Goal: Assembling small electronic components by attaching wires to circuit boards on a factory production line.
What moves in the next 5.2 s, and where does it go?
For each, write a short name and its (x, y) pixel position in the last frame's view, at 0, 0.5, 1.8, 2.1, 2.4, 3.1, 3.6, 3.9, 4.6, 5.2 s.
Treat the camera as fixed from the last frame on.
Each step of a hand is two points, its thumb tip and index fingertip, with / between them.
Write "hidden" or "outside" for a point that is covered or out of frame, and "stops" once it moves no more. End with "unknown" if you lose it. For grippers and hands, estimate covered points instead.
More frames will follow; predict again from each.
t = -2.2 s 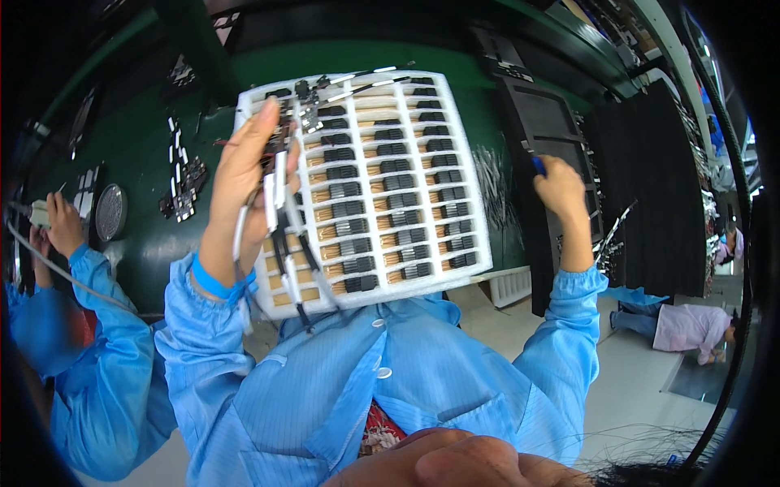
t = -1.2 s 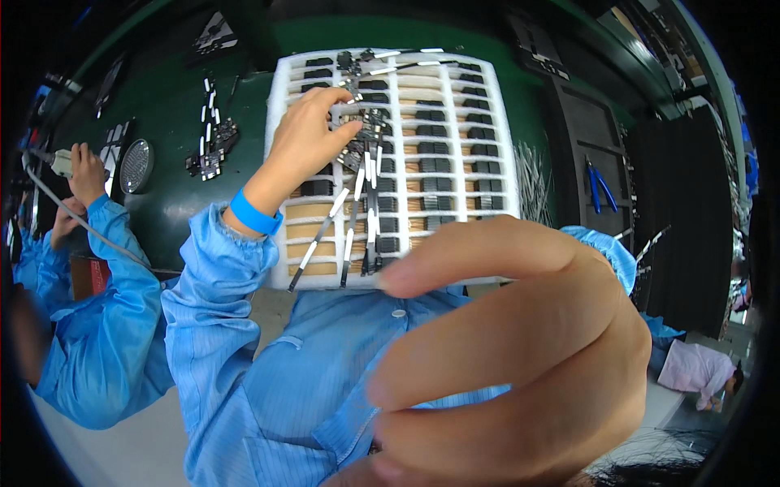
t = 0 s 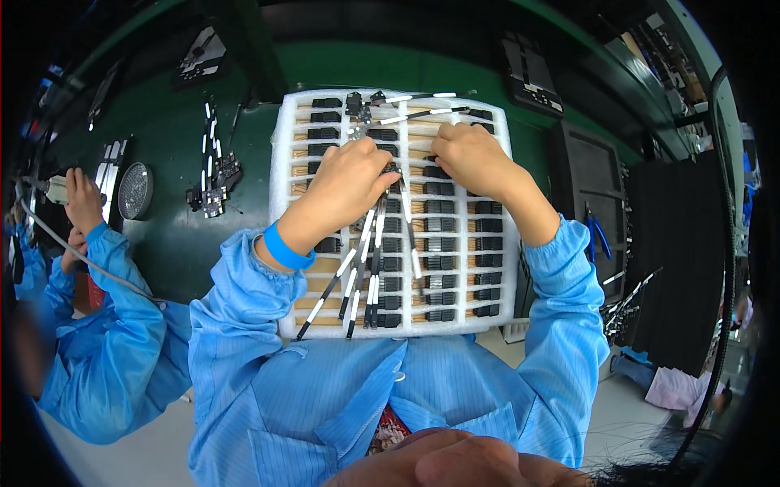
circuit board with striped cable: (392, 169) (397, 164) (389, 159) (390, 161) (391, 165) (393, 170) (391, 169) (389, 170) (391, 176) outside
small black wired component: (433, 158) (430, 157) (435, 168) (435, 170) (437, 175) (436, 178) (433, 183) (433, 184) (436, 183) hidden
left hand: (391, 177)/(387, 162) (388, 179)/(395, 158) (389, 174)/(399, 154) (390, 178)/(399, 156) (392, 179)/(401, 159) (392, 188)/(400, 167) (393, 183)/(399, 165) (391, 185)/(397, 169) (400, 195)/(409, 173) (375, 151)/(376, 128)
right hand: (444, 156)/(441, 154) (441, 157)/(440, 155) (416, 175)/(419, 169) (418, 174)/(419, 170) (415, 176)/(413, 181) (412, 182)/(413, 190) (412, 182)/(414, 183) (410, 186)/(414, 184) (413, 188)/(413, 189) outside

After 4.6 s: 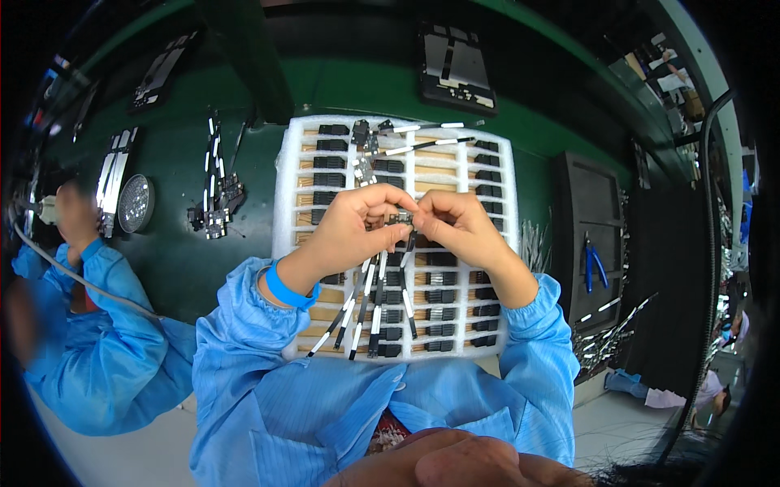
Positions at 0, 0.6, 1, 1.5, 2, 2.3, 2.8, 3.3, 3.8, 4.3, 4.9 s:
circuit board with striped cable: (400, 219) (454, 29) (405, 74) stops
small black wired component: hidden hidden hidden (438, 190) (440, 186) (444, 197) (446, 202) (433, 226) stops
left hand: (406, 231)/(414, 207) (381, 184)/(383, 160) (375, 176)/(380, 160) (371, 196)/(369, 181) (378, 230)/(382, 209) (379, 226)/(385, 215) (387, 232)/(388, 221) (383, 220)/(388, 208) (383, 217)/(387, 207) (385, 223)/(390, 210) (390, 234)/(395, 218)
right hand: (418, 223)/(418, 223) (472, 21)/(472, 17) (473, 66)/(468, 60) (446, 194)/(442, 186) (445, 185)/(443, 175) (441, 185)/(432, 177) (423, 202)/(422, 196) (414, 218)/(416, 212) (408, 225)/(410, 219) (407, 228)/(406, 230) (405, 233)/(408, 240)

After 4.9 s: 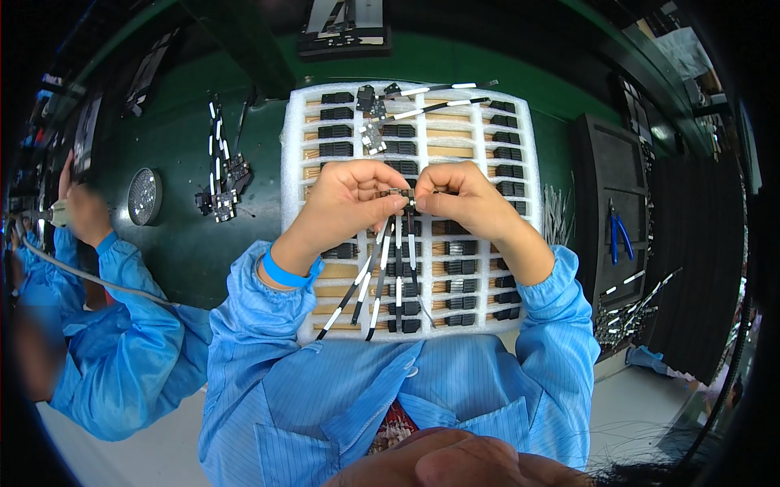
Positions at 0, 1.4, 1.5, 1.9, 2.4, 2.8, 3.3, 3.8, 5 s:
circuit board with striped cable: (401, 196) (397, 192) (397, 191) (399, 192) (397, 194) (397, 190) (369, 123) (376, 99) (382, 99)
left hand: (402, 203)/(407, 186) (401, 194)/(402, 186) (400, 195)/(402, 186) (399, 198)/(402, 187) (401, 199)/(404, 188) (397, 195)/(402, 182) (366, 132)/(368, 109) (374, 110)/(379, 98) (386, 189)/(391, 164)
right hand: (418, 201)/(422, 208) (421, 204)/(423, 201) (423, 201)/(425, 199) (423, 203)/(424, 197) (421, 205)/(426, 202) (414, 205)/(415, 199) (446, 128)/(430, 108) (484, 87)/(481, 77) (455, 156)/(453, 148)

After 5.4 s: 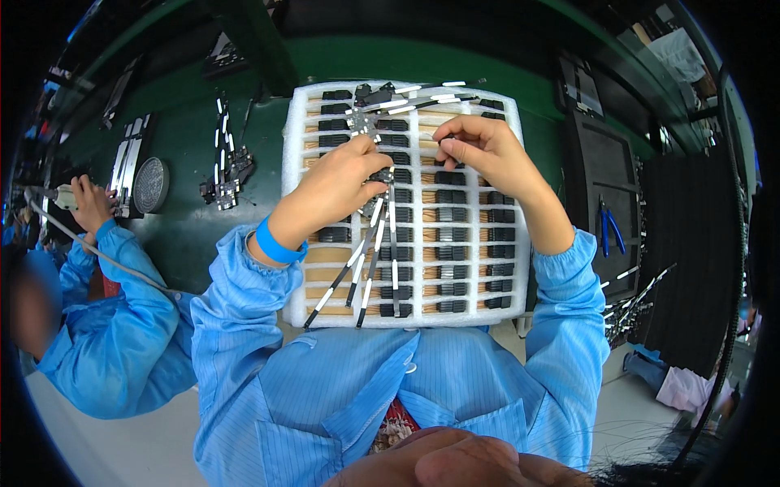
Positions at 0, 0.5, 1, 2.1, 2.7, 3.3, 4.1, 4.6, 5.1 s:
circuit board with striped cable: (383, 175) (380, 173) (383, 163) (373, 163) (372, 162) (373, 169) (396, 141) (526, 16) (452, 54)
small black wired component: (447, 142) (446, 159) (441, 167) (430, 177) (430, 178) (428, 184) hidden hidden hidden
left hand: (381, 188)/(386, 163) (382, 183)/(382, 165) (383, 175)/(388, 159) (382, 169)/(386, 158) (384, 172)/(384, 161) (384, 180)/(386, 169) (373, 153)/(379, 143) (354, 140)/(361, 136) (370, 152)/(376, 142)
right hand: (445, 145)/(436, 140) (430, 157)/(425, 154) (419, 172)/(419, 169) (401, 180)/(405, 176) (403, 179)/(406, 176) (404, 185)/(409, 182) (446, 150)/(443, 147) (536, 4)/(540, 2) (495, 82)/(491, 74)

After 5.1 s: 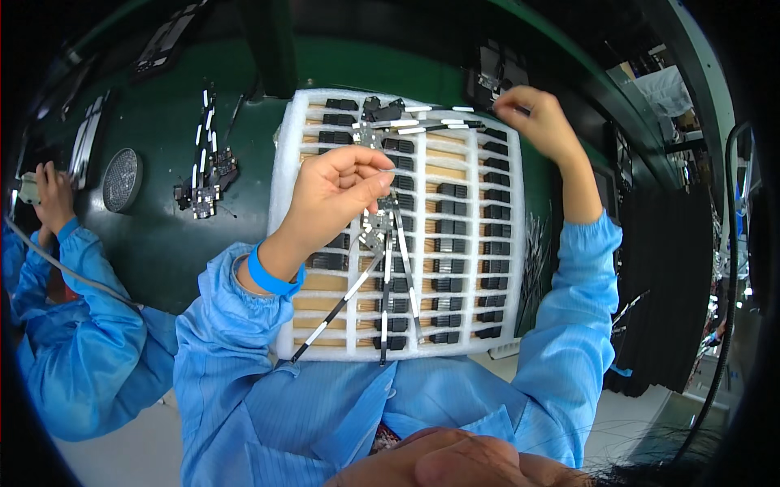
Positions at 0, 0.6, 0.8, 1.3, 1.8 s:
left hand: (383, 176)/(388, 165) (388, 206)/(387, 188) (384, 213)/(383, 191) (381, 212)/(379, 193) (384, 225)/(387, 206)
right hand: (505, 114)/(501, 104) (463, 193)/(462, 187) (464, 190)/(459, 185) (460, 193)/(456, 183) (466, 188)/(463, 179)

